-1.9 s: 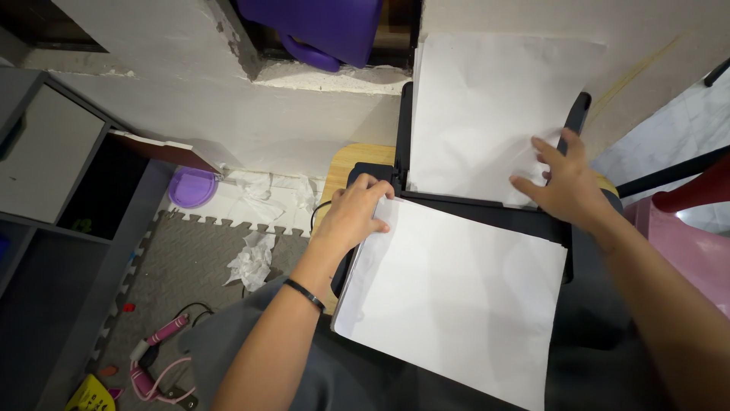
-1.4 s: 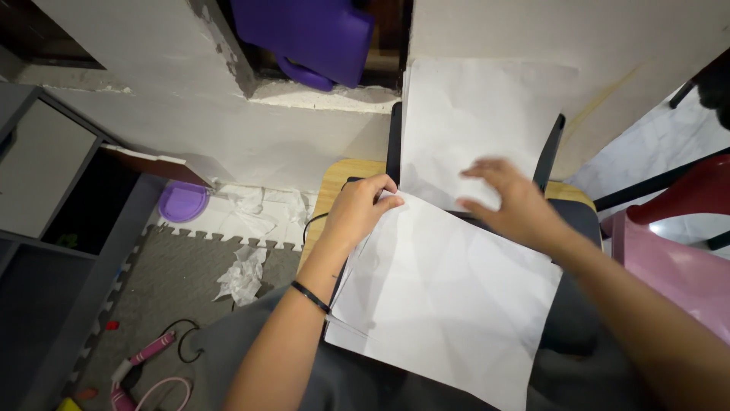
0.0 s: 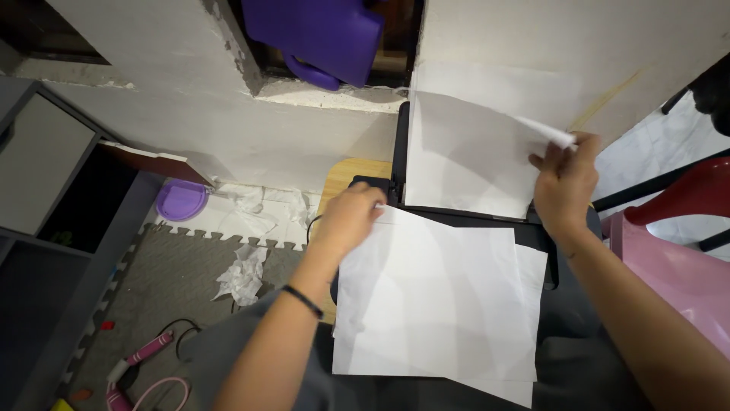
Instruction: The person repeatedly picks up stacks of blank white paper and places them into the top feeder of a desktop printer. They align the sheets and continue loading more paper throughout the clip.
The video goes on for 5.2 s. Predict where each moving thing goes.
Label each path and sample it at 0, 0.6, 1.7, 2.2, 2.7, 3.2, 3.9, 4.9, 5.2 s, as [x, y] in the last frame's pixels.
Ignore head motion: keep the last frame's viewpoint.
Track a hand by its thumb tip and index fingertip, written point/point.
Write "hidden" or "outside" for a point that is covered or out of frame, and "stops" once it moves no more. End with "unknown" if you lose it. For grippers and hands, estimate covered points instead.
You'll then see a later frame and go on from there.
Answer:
white paper sheet: [485, 112] [511, 126] [485, 144] [485, 143] [485, 143] hidden hidden hidden hidden
white paper sheet: [431, 299] [431, 299] [431, 299] [431, 299] [442, 296] [487, 156] [466, 142] [488, 142] [490, 142]
left hand: [379, 213]/[381, 208] [388, 211]/[410, 197] [386, 210]/[407, 198] [387, 224]/[384, 208] [375, 216]/[371, 209] [379, 178]/[387, 164] [396, 213]/[402, 199] [383, 210]/[387, 201] [381, 215]/[379, 207]
right hand: [554, 143]/[567, 144] [579, 135]/[588, 138] [555, 146]/[562, 144] [534, 157]/[571, 130] [476, 192]/[481, 171] [543, 159]/[549, 164] [520, 162]/[523, 159] [524, 179]/[534, 182] [529, 167]/[543, 172]

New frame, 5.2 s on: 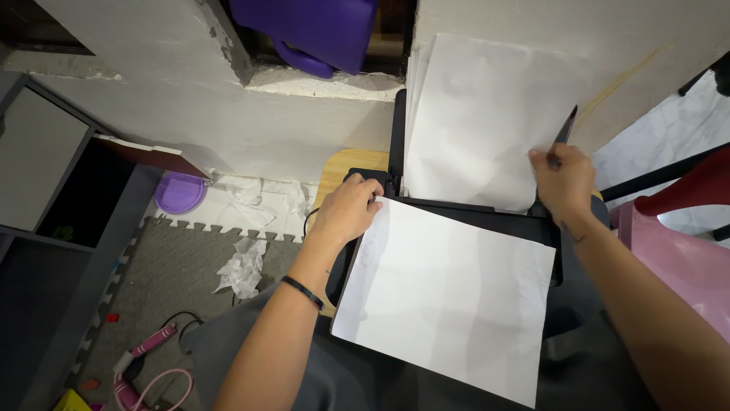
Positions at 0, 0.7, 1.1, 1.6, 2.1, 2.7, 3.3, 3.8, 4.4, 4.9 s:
white paper sheet: [447, 295] [457, 286] [455, 287] [448, 288] [481, 224] [508, 110] [505, 113] [495, 119] [486, 131] [496, 119]
stack of white paper: [447, 297] [446, 300] [444, 301] [440, 305] [435, 315] [460, 296] stops
left hand: [378, 205]/[377, 197] [402, 197]/[394, 186] [397, 188]/[394, 191] [399, 185]/[392, 186] [402, 193]/[390, 212] [390, 198]/[408, 182] [387, 203]/[407, 188] [391, 198]/[411, 184] [445, 215]/[444, 192] [487, 235]/[470, 197]
right hand: [531, 151]/[546, 157] [453, 220]/[457, 209] [452, 227]/[456, 217] [444, 226]/[443, 203] [513, 158]/[518, 158] [591, 120]/[599, 120] [588, 122]/[598, 123] [573, 123]/[582, 122] [567, 125]/[575, 125] [572, 124]/[580, 122]

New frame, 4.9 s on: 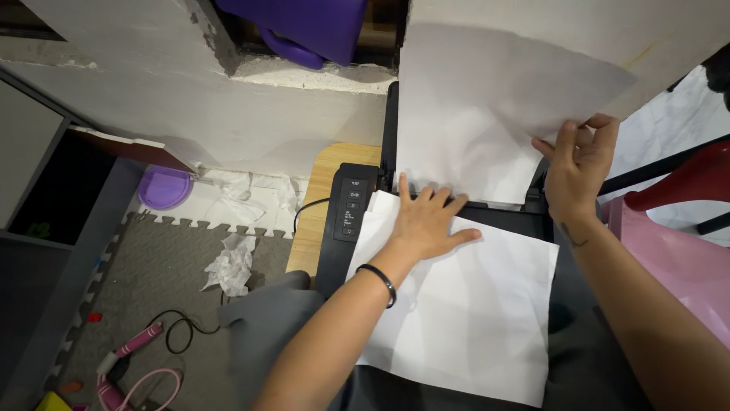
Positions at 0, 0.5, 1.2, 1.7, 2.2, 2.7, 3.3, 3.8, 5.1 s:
white paper sheet: [490, 116] [488, 124] [470, 130] [486, 121] [484, 127] [484, 127] hidden hidden hidden
white paper sheet: [456, 299] [456, 299] [456, 299] [456, 299] [456, 299] [459, 327] [511, 99] [503, 111] [511, 119]
left hand: [479, 236]/[462, 196] [471, 215]/[459, 195] [400, 170]/[390, 137] [413, 161]/[399, 122] [398, 176]/[392, 142] [379, 228]/[371, 211] [363, 181]/[373, 170] [377, 199]/[399, 185] [468, 233]/[451, 197]
right hand: [568, 123]/[576, 121] [569, 129]/[576, 126] [521, 148]/[555, 121] [544, 145]/[551, 142] [535, 158]/[568, 136] [446, 247]/[444, 217] [568, 126]/[568, 127] [552, 126]/[548, 122] [540, 150]/[544, 163]

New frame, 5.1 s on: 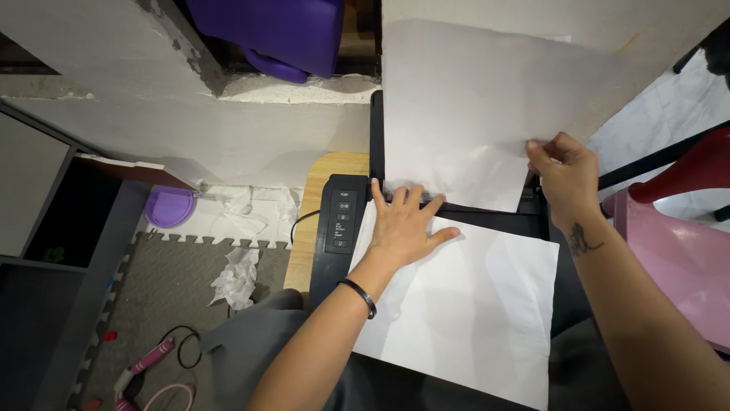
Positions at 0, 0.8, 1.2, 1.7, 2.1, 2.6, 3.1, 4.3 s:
white paper sheet: [477, 120] [467, 129] [459, 129] [465, 121] [465, 124] [461, 123] [465, 124] [464, 129]
left hand: [459, 233]/[442, 197] [468, 232]/[451, 202] [452, 214]/[441, 190] [393, 192]/[383, 156] [393, 190]/[390, 168] [389, 190]/[389, 168] [389, 191]/[392, 174] [391, 179]/[384, 167]
right hand: [527, 145]/[532, 157] [521, 145]/[522, 150] [512, 155]/[519, 155] [520, 150]/[523, 153] [511, 168]/[523, 160] [499, 204]/[530, 170] [514, 180]/[525, 179] [510, 166]/[514, 165]

